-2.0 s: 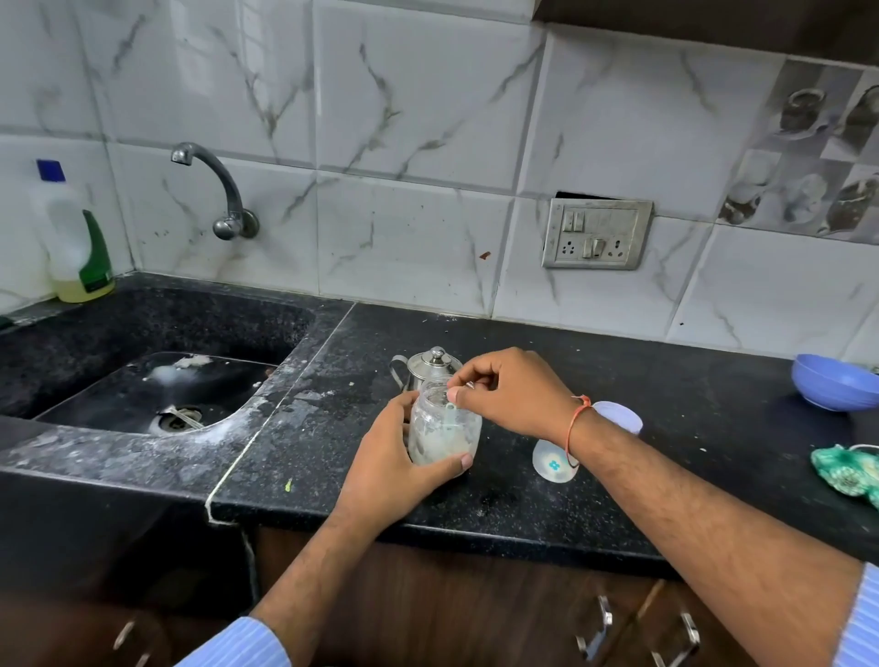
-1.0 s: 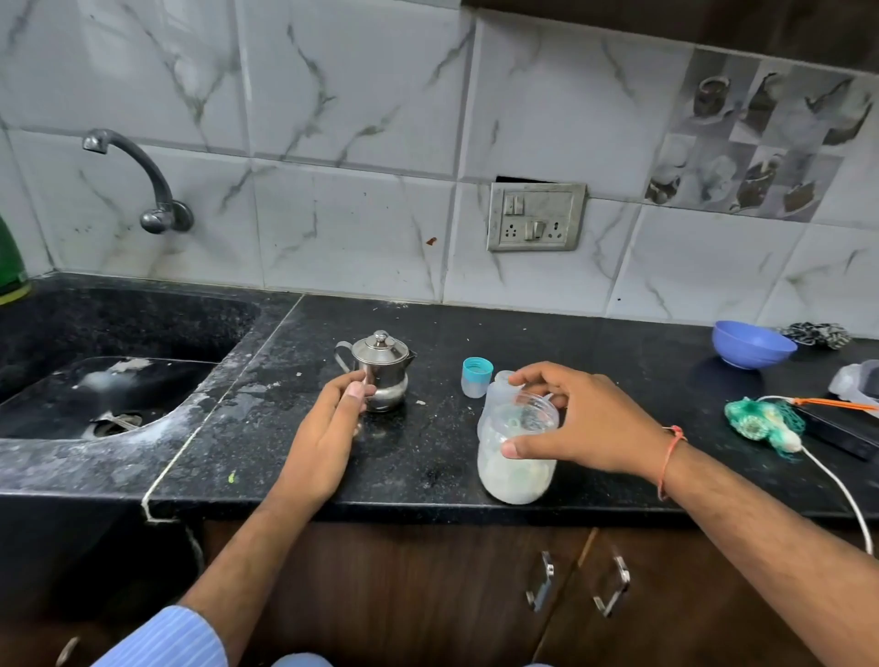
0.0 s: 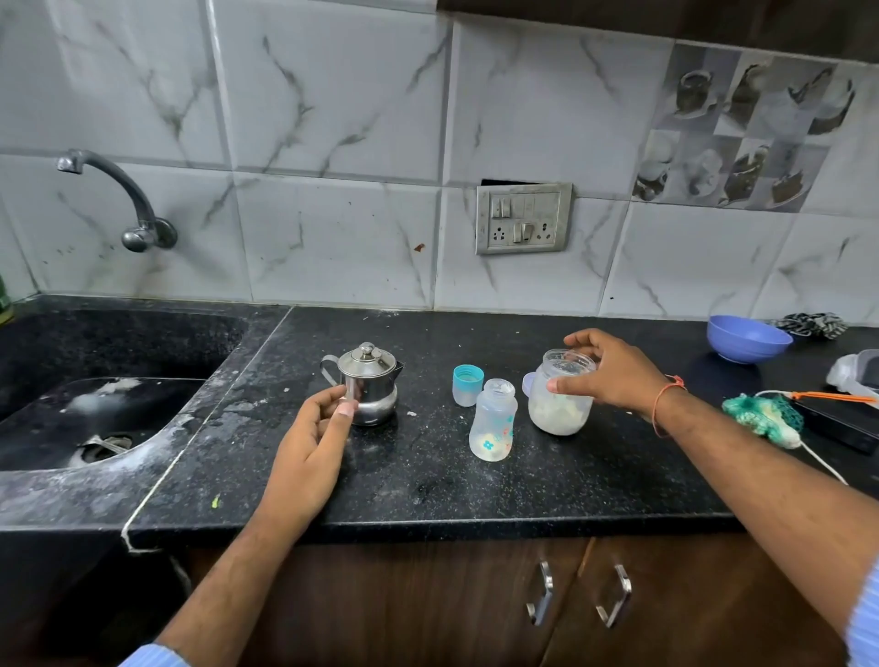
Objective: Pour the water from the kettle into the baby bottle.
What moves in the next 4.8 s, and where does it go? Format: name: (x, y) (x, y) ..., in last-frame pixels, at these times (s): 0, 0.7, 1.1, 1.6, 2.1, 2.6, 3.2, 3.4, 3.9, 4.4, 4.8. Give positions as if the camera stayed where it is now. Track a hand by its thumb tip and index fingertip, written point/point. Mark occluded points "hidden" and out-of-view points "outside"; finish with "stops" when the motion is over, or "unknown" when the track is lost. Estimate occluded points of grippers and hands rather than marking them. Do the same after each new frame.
small steel kettle with lid: (368, 385) (368, 385) (365, 372) (378, 382) (377, 400) (434, 429) (583, 420) (579, 416) (528, 398) (502, 394) (501, 395)
translucent baby bottle: (493, 421) (493, 421) (493, 421) (493, 421) (493, 421) (493, 421) (506, 419) (481, 424) (430, 437) (414, 433) (414, 433)
left hand: (347, 399)/(350, 390) (329, 385)/(318, 359) (313, 391)/(313, 357) (329, 404)/(328, 378) (317, 397)/(321, 379) (351, 406)/(365, 383) (519, 435)/(497, 401) (492, 435)/(474, 412) (458, 461)/(445, 435) stops
right hand: (548, 392)/(563, 346) (366, 388)/(372, 357) (327, 400)/(335, 381) (338, 397)/(341, 394) (391, 384)/(383, 411) (468, 406)/(467, 419) (632, 366)/(631, 399) (623, 353)/(612, 389) (549, 343)/(545, 359) (513, 333)/(529, 368) (507, 333)/(529, 368)

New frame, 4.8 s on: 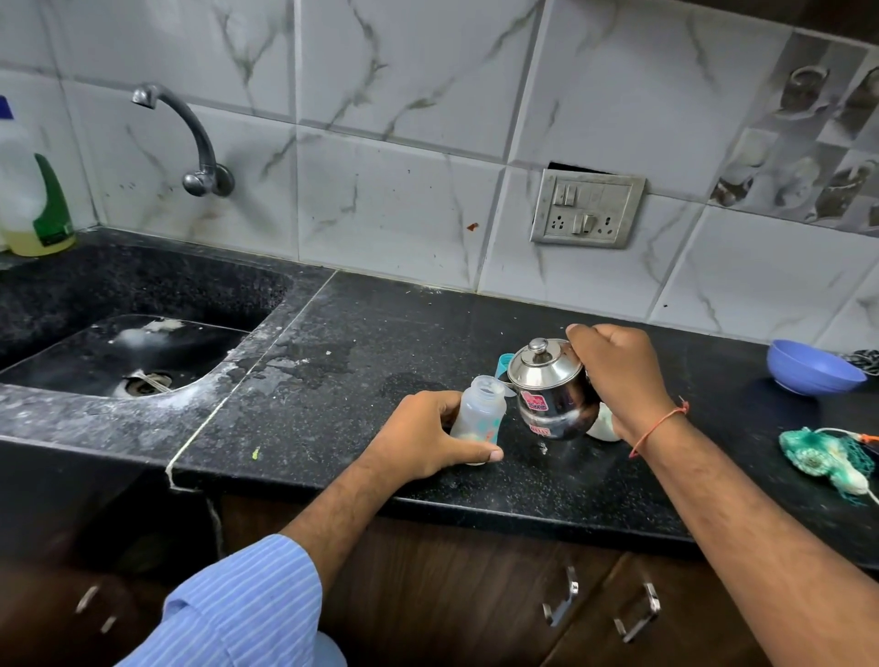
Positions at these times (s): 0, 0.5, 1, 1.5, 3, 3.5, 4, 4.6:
right hand: (570, 327)/(589, 367) (565, 324)/(581, 360) (562, 321)/(577, 355) (564, 323)/(577, 356) (562, 319)/(572, 354) (561, 317)/(577, 352) (562, 318)/(584, 348) (563, 317)/(590, 348)

